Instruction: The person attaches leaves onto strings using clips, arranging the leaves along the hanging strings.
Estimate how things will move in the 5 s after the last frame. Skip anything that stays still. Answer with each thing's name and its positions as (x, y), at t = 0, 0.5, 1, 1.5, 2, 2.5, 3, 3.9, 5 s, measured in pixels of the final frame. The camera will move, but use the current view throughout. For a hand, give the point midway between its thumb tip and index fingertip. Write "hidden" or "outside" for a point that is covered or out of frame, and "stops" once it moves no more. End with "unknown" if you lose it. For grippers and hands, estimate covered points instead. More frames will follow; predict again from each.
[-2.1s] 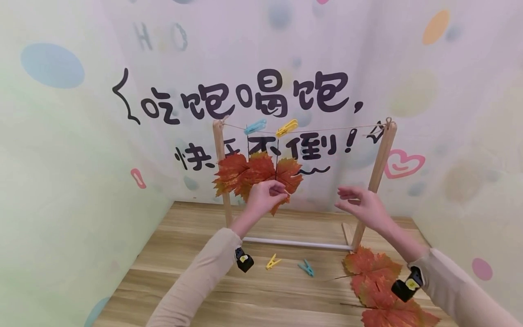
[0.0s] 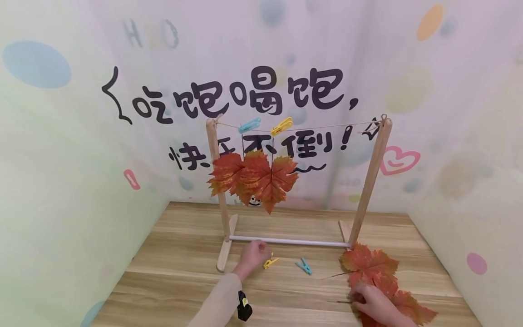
yellow clothespin: (270, 262) (271, 259) (271, 259) (271, 258) (271, 258) (272, 257) (272, 255) (287, 237) (298, 199)
red-orange artificial leaf sprig: (391, 306) (391, 306) (391, 306) (388, 304) (378, 294) (373, 281) (365, 276) (348, 253) (338, 236)
left hand: (268, 251) (270, 257) (271, 258) (271, 258) (272, 258) (274, 259) (275, 258) (288, 234) (298, 198)
right hand: (349, 302) (348, 306) (347, 301) (346, 286) (344, 264) (342, 243) (332, 230) (324, 212) (320, 195)

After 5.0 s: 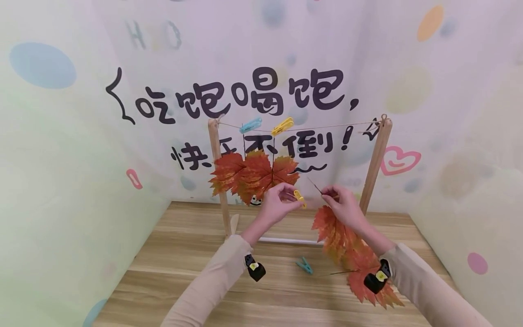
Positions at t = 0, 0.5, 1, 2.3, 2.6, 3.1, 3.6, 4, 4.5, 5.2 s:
yellow clothespin: (299, 198) (298, 182) (300, 164) (300, 115) (301, 117) (300, 119) (302, 120) (303, 120) stops
red-orange artificial leaf sprig: (338, 234) (341, 229) (330, 216) (316, 192) (311, 190) (305, 188) (301, 186) (300, 184) (299, 183) (296, 181)
left hand: (299, 197) (295, 180) (297, 162) (295, 114) (296, 115) (295, 115) (296, 116) stops
right hand: (321, 195) (321, 186) (321, 174) (315, 151) (313, 150) (309, 149) stops

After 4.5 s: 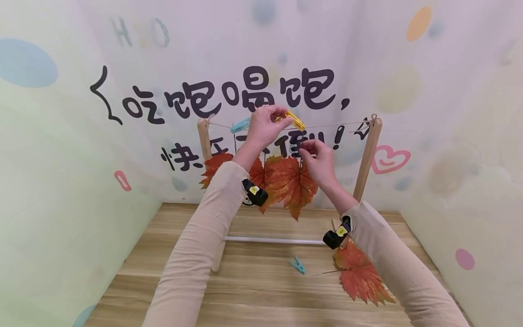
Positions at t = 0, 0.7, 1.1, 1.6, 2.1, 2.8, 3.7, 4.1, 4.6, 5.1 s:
left hand: (291, 117) (291, 117) (292, 116) (293, 112) (301, 120) (312, 172) (306, 223) (300, 236) (294, 244) (292, 251)
right hand: (300, 147) (299, 147) (300, 148) (310, 151) (321, 165) (325, 205) (337, 246) (335, 258) (329, 267) (330, 276)

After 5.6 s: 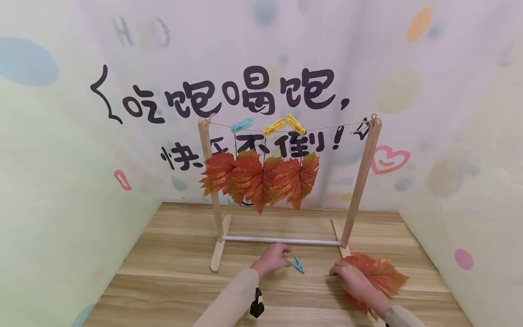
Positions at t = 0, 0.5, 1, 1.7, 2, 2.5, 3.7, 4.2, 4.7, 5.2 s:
blue clothespin: (297, 265) (297, 265) (298, 265) (298, 269) (299, 260) (301, 248) (308, 212) (312, 186) (319, 157) (326, 134)
red-orange artificial leaf sprig: (373, 282) (372, 278) (374, 282) (375, 282) (373, 282) (364, 276) (351, 249) (347, 234) (340, 220) (341, 206)
left hand: (290, 258) (290, 260) (293, 264) (293, 269) (295, 260) (298, 246) (304, 211) (307, 185) (314, 155) (319, 134)
right hand: (333, 274) (332, 270) (334, 272) (335, 271) (337, 263) (338, 244) (337, 210) (341, 195) (341, 182) (345, 168)

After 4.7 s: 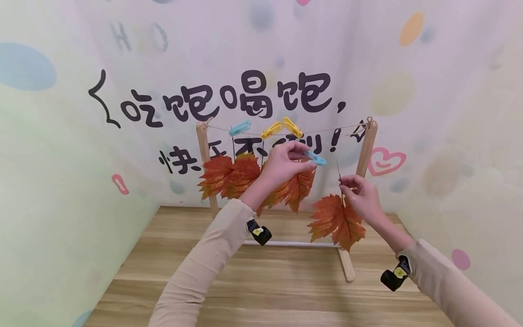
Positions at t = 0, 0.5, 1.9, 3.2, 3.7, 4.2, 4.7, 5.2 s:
blue clothespin: (316, 159) (322, 137) (328, 120) (328, 124) stops
red-orange artificial leaf sprig: (337, 222) (338, 208) (328, 185) (323, 183) stops
left hand: (311, 158) (316, 136) (322, 117) (323, 119) (323, 120) (326, 124) (324, 117) (321, 116)
right hand: (339, 183) (342, 169) (335, 148) stops

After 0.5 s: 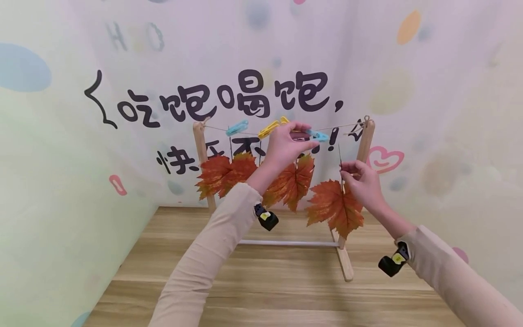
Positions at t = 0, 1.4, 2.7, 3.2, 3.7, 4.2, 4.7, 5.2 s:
blue clothespin: (319, 136) (325, 120) (325, 124) stops
red-orange artificial leaf sprig: (336, 207) (326, 185) (321, 183) stops
left hand: (313, 136) (319, 117) (320, 118) (320, 119) (323, 123) (321, 116) (318, 116) (311, 128)
right hand: (340, 169) (332, 148) (327, 147) (327, 149) (328, 149) (328, 150) (330, 150) (339, 158)

